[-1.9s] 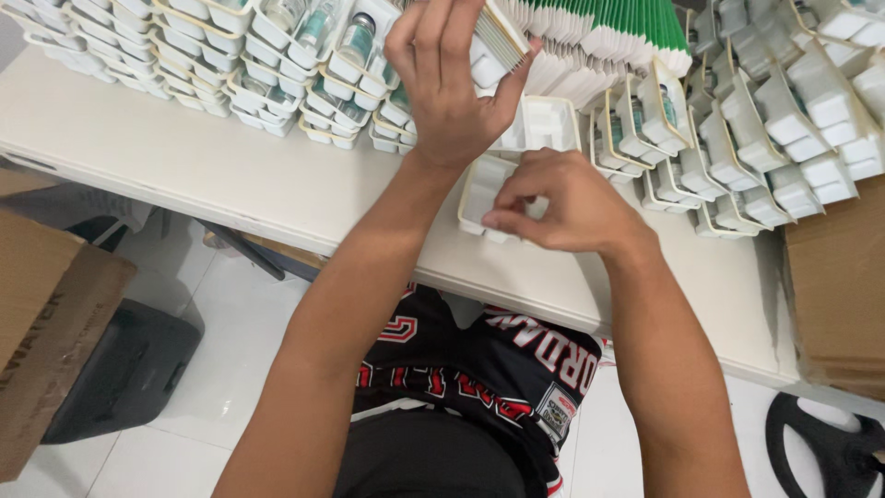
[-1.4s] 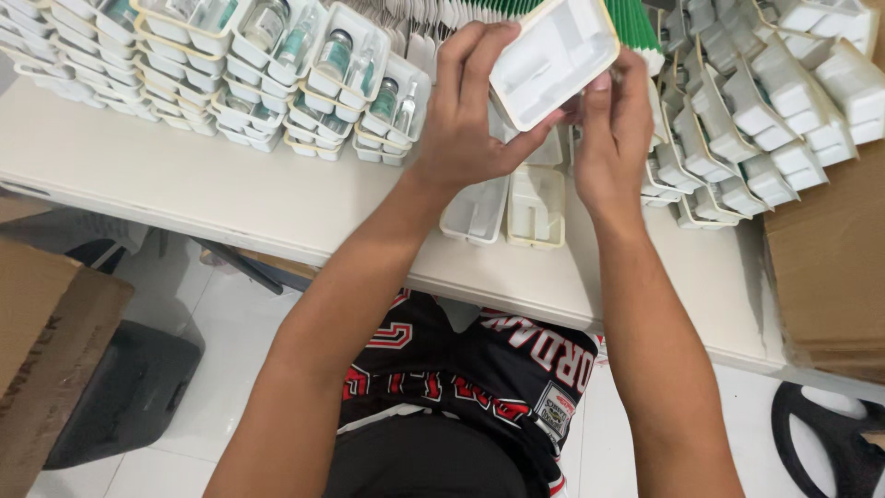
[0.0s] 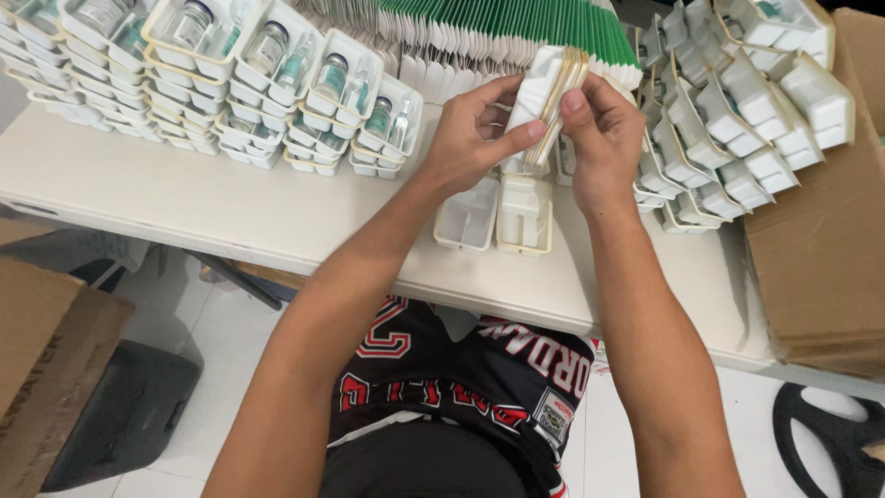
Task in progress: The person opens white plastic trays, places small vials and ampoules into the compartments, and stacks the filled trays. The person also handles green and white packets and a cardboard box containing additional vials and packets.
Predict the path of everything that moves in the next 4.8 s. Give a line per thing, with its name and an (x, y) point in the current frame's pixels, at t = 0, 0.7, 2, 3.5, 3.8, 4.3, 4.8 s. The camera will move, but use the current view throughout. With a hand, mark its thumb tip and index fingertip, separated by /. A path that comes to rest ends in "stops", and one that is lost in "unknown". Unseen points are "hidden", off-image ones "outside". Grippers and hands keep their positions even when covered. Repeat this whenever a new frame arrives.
stack of empty white plastic trays: (548, 105) (552, 109) (568, 87) (572, 24) (557, 6) stops
empty white plastic tray: (526, 156) (526, 156) (526, 156) (534, 147) (530, 144) stops
left hand: (538, 133)/(530, 81) (545, 139)/(532, 85) (551, 144)/(546, 82) (549, 65)/(534, 16) (469, 175)/(487, 147) (459, 165)/(473, 166) (463, 162)/(479, 159)
right hand: (571, 95)/(557, 74) (568, 105)/(562, 75) (557, 113)/(578, 56) (549, 129)/(548, 117) (537, 161)/(523, 145) (530, 181)/(521, 170) (529, 180)/(519, 168)

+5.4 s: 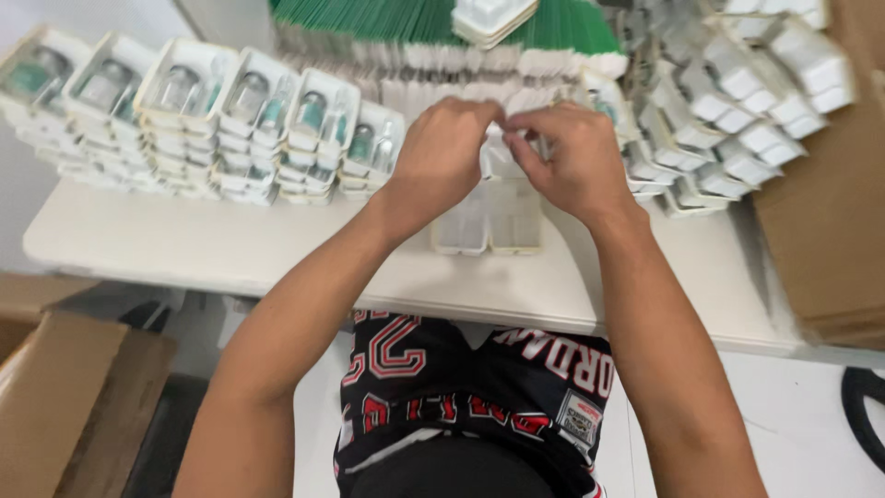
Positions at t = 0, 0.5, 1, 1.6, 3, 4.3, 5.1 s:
empty white plastic tray: (453, 115) (468, 69) hidden hidden hidden hidden hidden
left hand: (474, 140)/(496, 125) outside outside outside outside outside outside

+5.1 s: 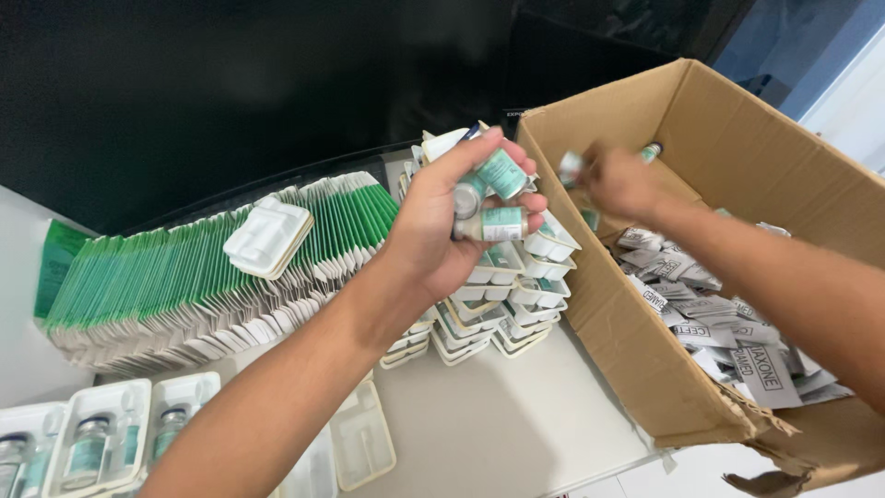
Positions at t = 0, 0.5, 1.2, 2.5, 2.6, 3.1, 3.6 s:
bunch of green-labelled glass vials: (488, 191) (495, 201) (526, 207) (524, 222) (523, 222) (518, 225) (528, 223)
green-labelled glass vial: (575, 169) (515, 160) (535, 205) (530, 223) (530, 224) (524, 225) (535, 224)
green-labelled glass vial: (731, 223) (731, 223) (731, 223) (680, 226) (680, 225) (684, 217) (690, 206)
left hand: (488, 132)/(515, 158) (472, 114)/(514, 147) (522, 175)/(541, 162) (514, 192)/(538, 180) (515, 193)/(539, 180) (509, 193)/(532, 183) (520, 188)/(545, 178)
right hand: (575, 175)/(589, 160) (520, 183)/(531, 136) (688, 206)/(702, 200) (679, 266)/(668, 239) (681, 266)/(673, 241) (686, 264)/(662, 220) (692, 213)/(677, 197)

